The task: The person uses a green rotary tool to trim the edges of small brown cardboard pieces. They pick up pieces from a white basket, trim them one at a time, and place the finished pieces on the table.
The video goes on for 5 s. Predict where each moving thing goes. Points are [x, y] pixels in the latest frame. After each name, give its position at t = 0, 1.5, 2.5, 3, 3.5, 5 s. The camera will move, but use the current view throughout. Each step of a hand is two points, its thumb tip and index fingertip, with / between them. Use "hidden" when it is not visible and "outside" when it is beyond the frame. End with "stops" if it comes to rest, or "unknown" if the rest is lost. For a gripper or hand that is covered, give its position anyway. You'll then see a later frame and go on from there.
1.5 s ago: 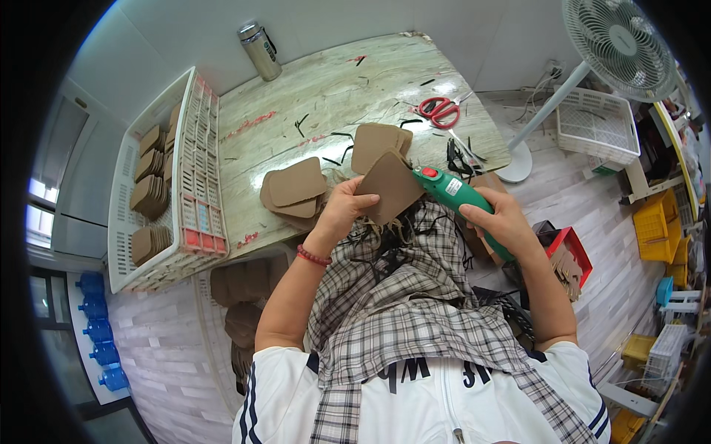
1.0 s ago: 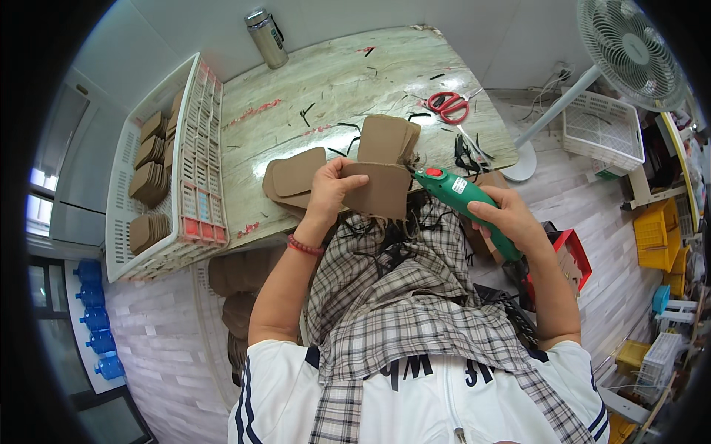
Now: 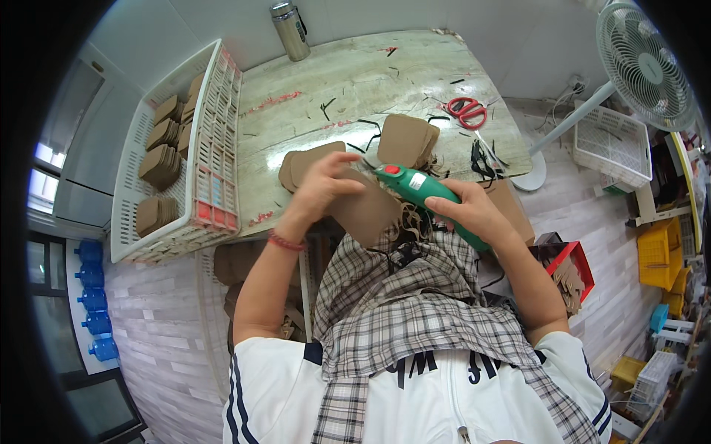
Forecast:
green rotary cutting tool: [429, 196] [478, 201] [507, 190] [494, 201] [484, 210] [476, 207]
brown cardboard piece: [363, 208] [311, 170] [311, 170] [311, 170] [311, 170] hidden
brown cardboard piece: [402, 140] [411, 117] [424, 146] [424, 178] [393, 186] [313, 171]
left hand: [356, 184]/[355, 159] [407, 132]/[403, 119] [413, 159]/[411, 139] [406, 185]/[411, 165] [381, 170]/[378, 161] [371, 147]/[349, 125]
right hand: [433, 204]/[432, 205] [479, 207]/[474, 207] [511, 196]/[505, 193] [496, 210]/[493, 206] [494, 212]/[491, 219] [480, 209]/[476, 213]

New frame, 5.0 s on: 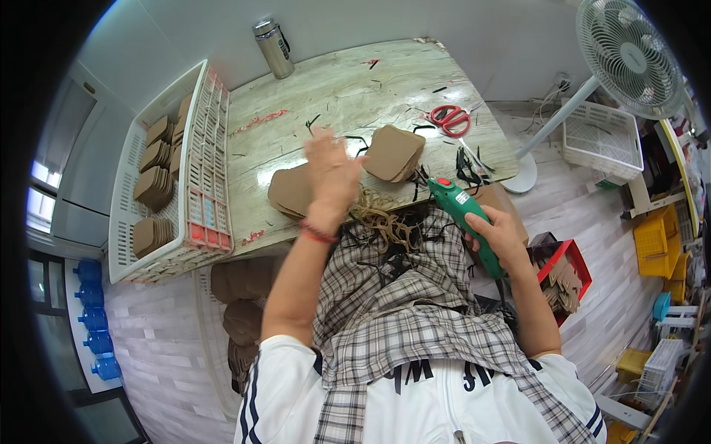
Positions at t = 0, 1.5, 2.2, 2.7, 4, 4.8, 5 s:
green rotary cutting tool: [465, 215] [475, 198] [492, 215] [478, 208] [449, 216] [458, 218] [453, 215]
brown cardboard piece: [392, 152] [414, 155] [408, 179] [416, 201] [397, 230] [367, 165] [369, 173]
left hand: [360, 160]/[338, 139] [415, 168]/[408, 153] [395, 190]/[400, 171] [401, 208]/[408, 192] [398, 212]/[402, 188] [344, 162]/[337, 156] [349, 168]/[341, 161]
right hand: [469, 217]/[466, 221] [478, 202]/[473, 204] [498, 224]/[495, 219] [484, 218]/[480, 216] [455, 224]/[454, 223] stops

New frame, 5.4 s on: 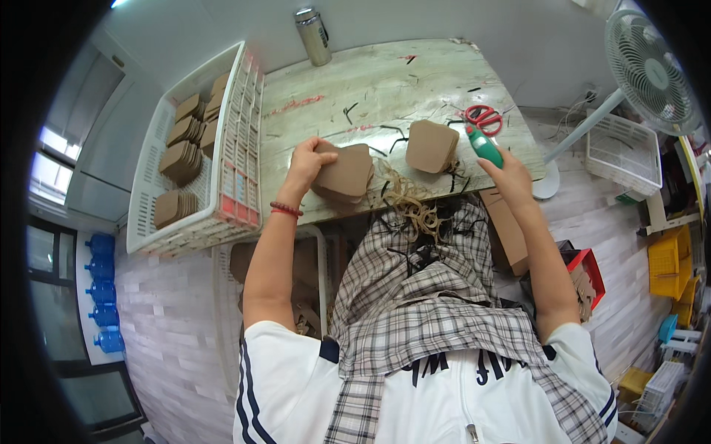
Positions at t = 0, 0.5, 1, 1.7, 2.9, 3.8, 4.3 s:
green rotary cutting tool: [489, 153] [479, 138] [486, 148] [486, 148] [486, 148] [479, 144] [474, 145]
brown cardboard piece: [342, 169] [345, 174] [336, 175] hidden hidden [319, 175] hidden
stack of brown cardboard pieces: [340, 178] [347, 182] [339, 182] [335, 174] [349, 163] [315, 182] [322, 173]
left hand: [335, 155]/[329, 145] [342, 176]/[312, 159] [339, 177]/[306, 170] [333, 209]/[315, 158] [336, 188]/[321, 144] [321, 177]/[323, 165] [337, 142]/[322, 117]
right hand: [484, 161]/[495, 153] [460, 141]/[471, 124] [367, 154]/[377, 153] [357, 202]/[354, 135] [345, 128]/[359, 121] [471, 150]/[485, 136] [473, 156]/[479, 149]

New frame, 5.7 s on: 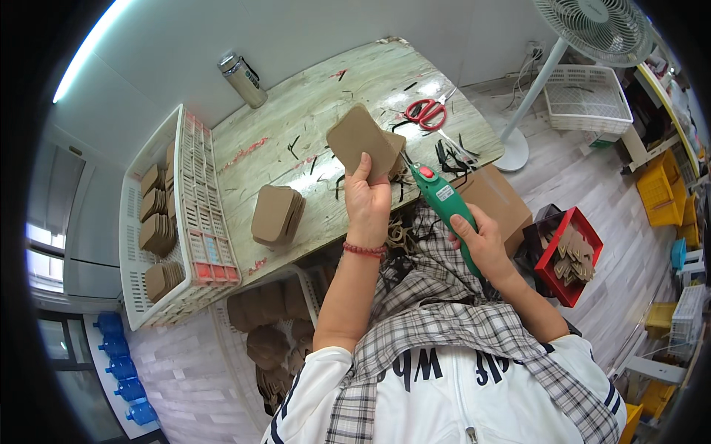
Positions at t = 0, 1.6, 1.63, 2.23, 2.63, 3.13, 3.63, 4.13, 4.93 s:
green rotary cutting tool: [450, 209] [482, 213] [480, 215] [471, 215] [464, 227] [443, 226] [460, 219] [461, 221] [458, 208]
brown cardboard piece: [361, 143] [398, 183] [397, 184] [399, 212] [380, 221] [390, 247] [268, 209] stops
left hand: [362, 155]/[355, 145] [389, 193]/[389, 174] [390, 195]/[390, 176] [387, 215]/[390, 198] [375, 206]/[370, 198] [394, 232]/[392, 197] [263, 205]/[242, 198] [377, 166]/[358, 155] [381, 156]/[371, 145]
right hand: [455, 217]/[449, 213] [493, 218]/[483, 216] [492, 220]/[482, 216] [481, 218]/[473, 225] [473, 228]/[468, 234] [451, 228]/[447, 232] [468, 216]/[463, 226] [468, 220]/[463, 229] [465, 214]/[458, 216]

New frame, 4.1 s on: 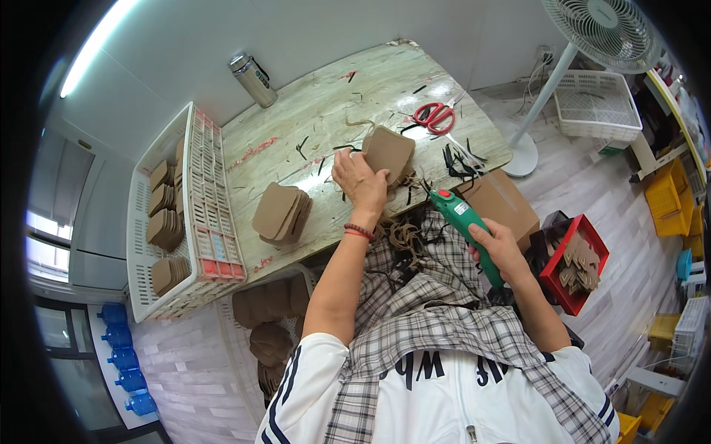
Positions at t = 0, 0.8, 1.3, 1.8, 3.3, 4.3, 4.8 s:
green rotary cutting tool: [467, 226] [463, 213] [472, 198] [489, 209] [453, 227] [466, 219] [459, 218]
brown cardboard piece: [389, 153] [381, 151] [408, 168] [404, 186] [389, 237] [270, 210] [270, 210]
brown cardboard piece: hidden hidden [373, 162] [373, 162] [373, 162] [373, 162] [358, 147]
left hand: [384, 169]/[365, 158] [388, 160]/[378, 148] [413, 179]/[405, 165] [397, 197]/[399, 178] [388, 223]/[386, 212] [377, 173]/[347, 165] [370, 158]/[362, 156]
right hand: [473, 225]/[468, 234] [470, 220]/[463, 221] [479, 202]/[472, 208] [498, 212]/[490, 214] [461, 230]/[460, 235] [473, 218]/[469, 228] [463, 221]/[459, 223]

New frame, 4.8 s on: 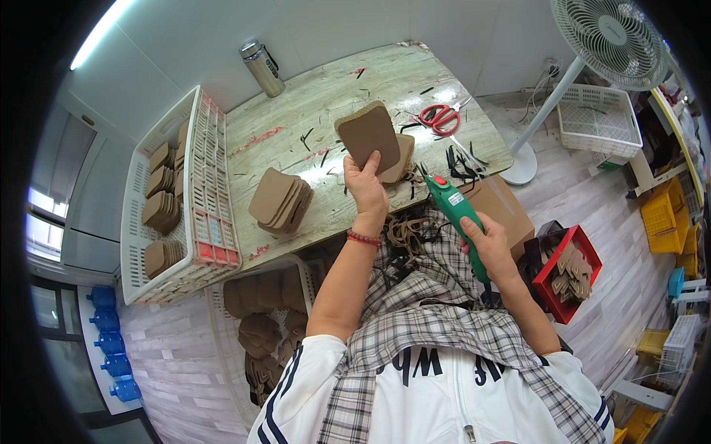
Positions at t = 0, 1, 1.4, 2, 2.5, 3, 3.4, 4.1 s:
green rotary cutting tool: [460, 216] [472, 195] [483, 208] [464, 220] [459, 222] [447, 227] [422, 221] [462, 217]
brown cardboard piece: [368, 138] [409, 169] [398, 182] [402, 210] [371, 211] [377, 223] [379, 245] [273, 197]
left hand: [376, 152]/[368, 149] [411, 179]/[407, 167] [389, 191]/[393, 176] [389, 218]/[397, 204] [363, 202]/[357, 192] [373, 208]/[373, 201] [380, 224]/[381, 207] [379, 169]/[351, 156]
right hand: [464, 219]/[459, 222] [479, 199]/[472, 208] [493, 211]/[486, 214] [473, 222]/[467, 222] [471, 223]/[464, 230] [456, 228]/[451, 232] [432, 223]/[428, 226] [467, 217]/[462, 226]

